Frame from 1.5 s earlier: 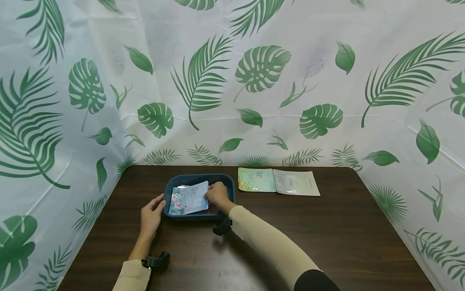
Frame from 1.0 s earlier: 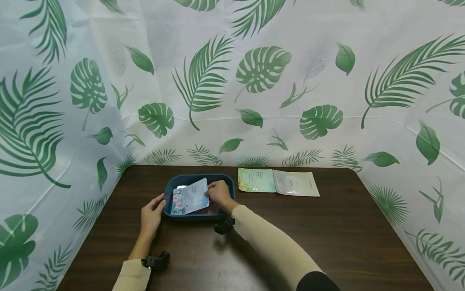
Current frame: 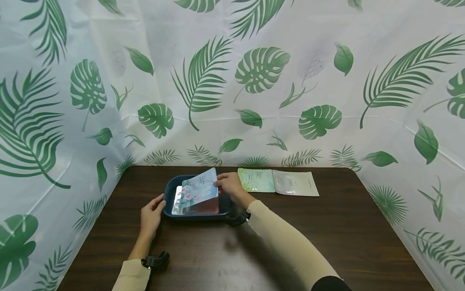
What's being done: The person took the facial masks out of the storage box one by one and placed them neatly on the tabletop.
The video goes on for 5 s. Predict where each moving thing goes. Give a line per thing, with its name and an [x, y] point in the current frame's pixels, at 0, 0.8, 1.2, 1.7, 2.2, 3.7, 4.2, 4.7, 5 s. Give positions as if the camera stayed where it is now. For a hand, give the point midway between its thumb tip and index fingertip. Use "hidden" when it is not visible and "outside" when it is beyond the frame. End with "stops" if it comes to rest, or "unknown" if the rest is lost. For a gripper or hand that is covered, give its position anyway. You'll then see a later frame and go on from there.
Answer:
blue floral facial mask packet: [199, 189] [212, 181] [231, 178] [250, 184] [258, 193] [260, 207] stops
right hand: [222, 182] [237, 175] [256, 174] [275, 180] [282, 189] [286, 207] [288, 205] [283, 198] [279, 192]

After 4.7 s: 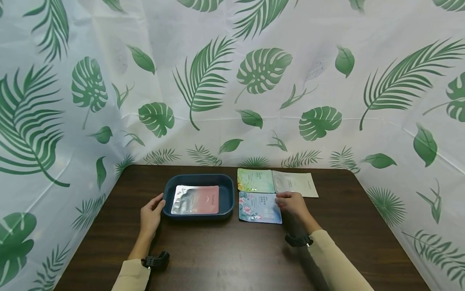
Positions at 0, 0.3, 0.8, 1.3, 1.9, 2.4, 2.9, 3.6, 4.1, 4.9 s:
right hand: [283, 199] [279, 192] [267, 183] [256, 177] [239, 176] [226, 179] [218, 188] [216, 201] [219, 200] [220, 196]

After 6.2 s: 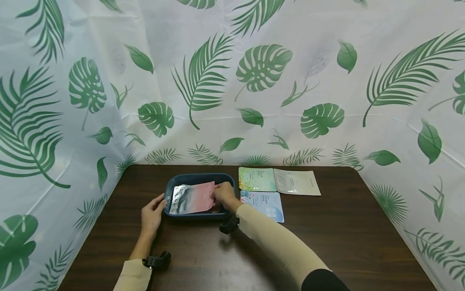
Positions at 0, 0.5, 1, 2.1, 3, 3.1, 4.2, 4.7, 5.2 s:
pink and silver facial mask packet: [193, 198] [193, 196] [198, 189] [232, 184] [276, 196] [279, 198] [305, 210] stops
right hand: [220, 193] [219, 191] [225, 183] [261, 181] [305, 193] [308, 194] [333, 208] [337, 209] [337, 204]

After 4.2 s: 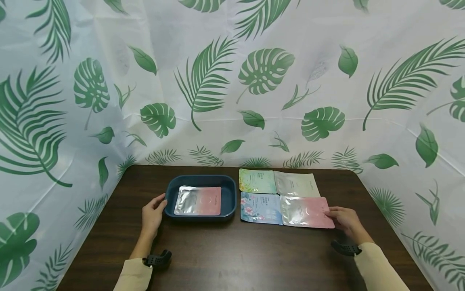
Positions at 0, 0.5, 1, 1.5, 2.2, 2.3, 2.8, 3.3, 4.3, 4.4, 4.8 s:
right hand: [333, 211] [337, 212] [337, 206] [324, 196] [306, 185] [303, 184] [293, 179] [283, 176] [253, 175] [250, 175] [238, 178]

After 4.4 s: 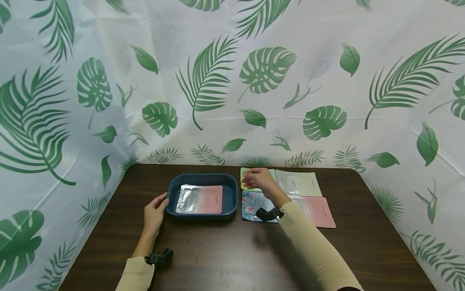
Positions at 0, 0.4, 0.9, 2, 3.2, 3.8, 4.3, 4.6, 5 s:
pink and silver facial mask packet: [199, 199] [199, 199] [199, 199] [199, 199] [195, 198] [196, 196] [199, 191] [205, 187] [213, 185]
right hand: [251, 174] [239, 177] [229, 181] [223, 198] [221, 195] [220, 193] [225, 185] [229, 182] [237, 179]

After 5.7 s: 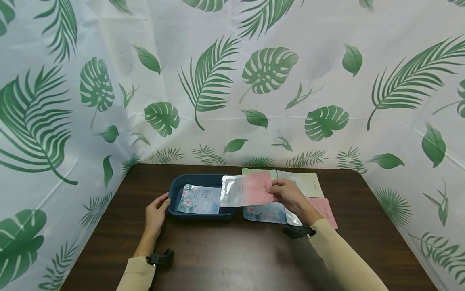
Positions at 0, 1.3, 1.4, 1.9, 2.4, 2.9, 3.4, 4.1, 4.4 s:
pink and silver facial mask packet: [247, 190] [267, 236] [267, 239] stops
right hand: [273, 187] [293, 233] [292, 235] [297, 242] [299, 233] [290, 203] [274, 189] [252, 182] [244, 180]

